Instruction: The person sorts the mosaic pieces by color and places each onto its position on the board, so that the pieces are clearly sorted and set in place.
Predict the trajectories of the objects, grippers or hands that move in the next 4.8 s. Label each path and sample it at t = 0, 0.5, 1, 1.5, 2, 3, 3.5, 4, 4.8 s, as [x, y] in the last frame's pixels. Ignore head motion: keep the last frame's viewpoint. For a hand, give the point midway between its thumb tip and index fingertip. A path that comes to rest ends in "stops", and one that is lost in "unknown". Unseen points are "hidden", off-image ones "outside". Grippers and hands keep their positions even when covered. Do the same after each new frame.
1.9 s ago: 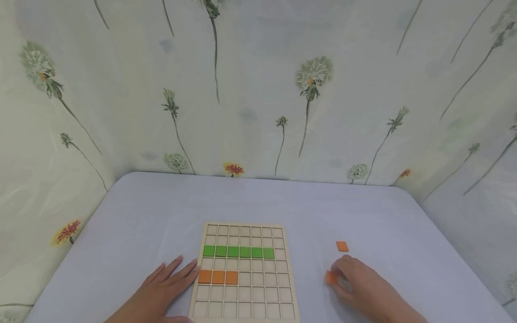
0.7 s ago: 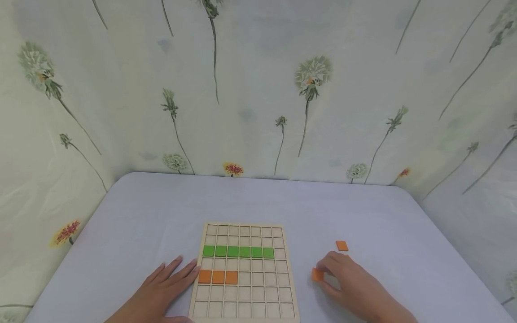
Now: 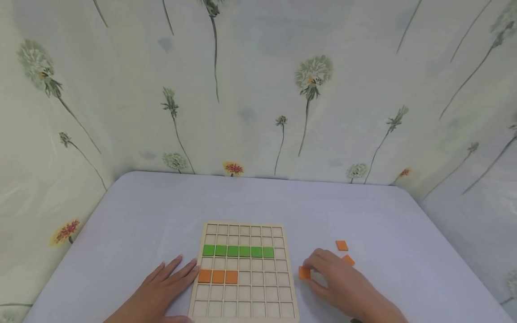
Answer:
orange square tile: [305, 273] [295, 274] [285, 276] [276, 277] [260, 278] [243, 279] stops
right hand: [313, 273] [304, 273] [295, 274] [287, 275] [270, 276] [256, 274] stops

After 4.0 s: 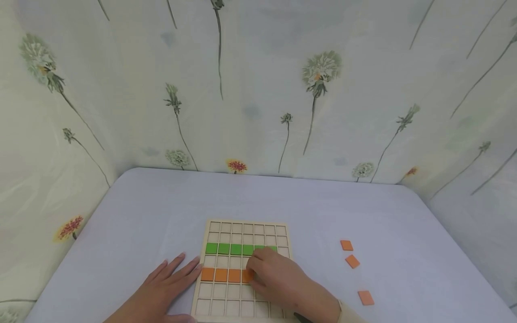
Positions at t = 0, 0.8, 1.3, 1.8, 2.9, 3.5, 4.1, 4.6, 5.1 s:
right hand: [261, 273] [263, 277] [269, 277] [276, 276] [298, 276] [308, 280] [327, 285] [342, 290] [356, 295]

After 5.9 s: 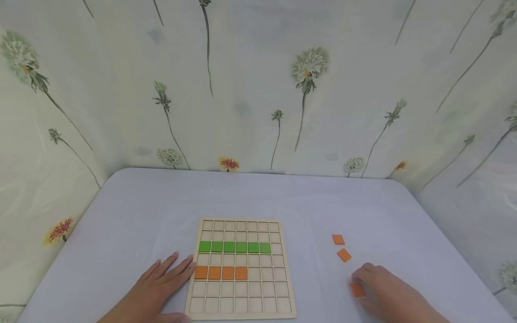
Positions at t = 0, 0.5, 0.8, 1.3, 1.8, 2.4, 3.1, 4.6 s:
orange square tile: [357, 289] [357, 288] [356, 288] [355, 287] [355, 287] [349, 283] [335, 277] [305, 273]
right hand: [362, 289] [364, 287] [364, 287] [361, 285] [362, 285] [356, 282] [341, 277] [313, 273]

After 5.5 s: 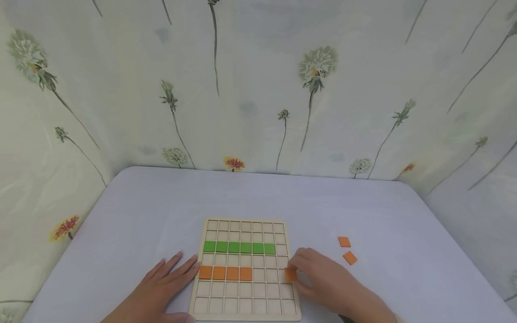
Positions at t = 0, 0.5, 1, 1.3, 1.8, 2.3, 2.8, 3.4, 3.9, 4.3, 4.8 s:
orange square tile: [291, 275] [284, 275] [271, 276] [264, 274] [261, 273] stops
right hand: [300, 273] [292, 273] [281, 272] [275, 270] [270, 269] [270, 270] [269, 269] [270, 270] [269, 273] [274, 270] [279, 269]

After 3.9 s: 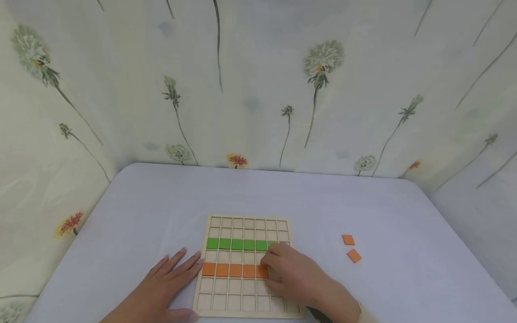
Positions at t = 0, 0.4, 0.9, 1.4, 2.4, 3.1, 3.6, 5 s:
right hand: [273, 270] [277, 267] [283, 266] [286, 265] [299, 267] [313, 268] [336, 263] [358, 254]

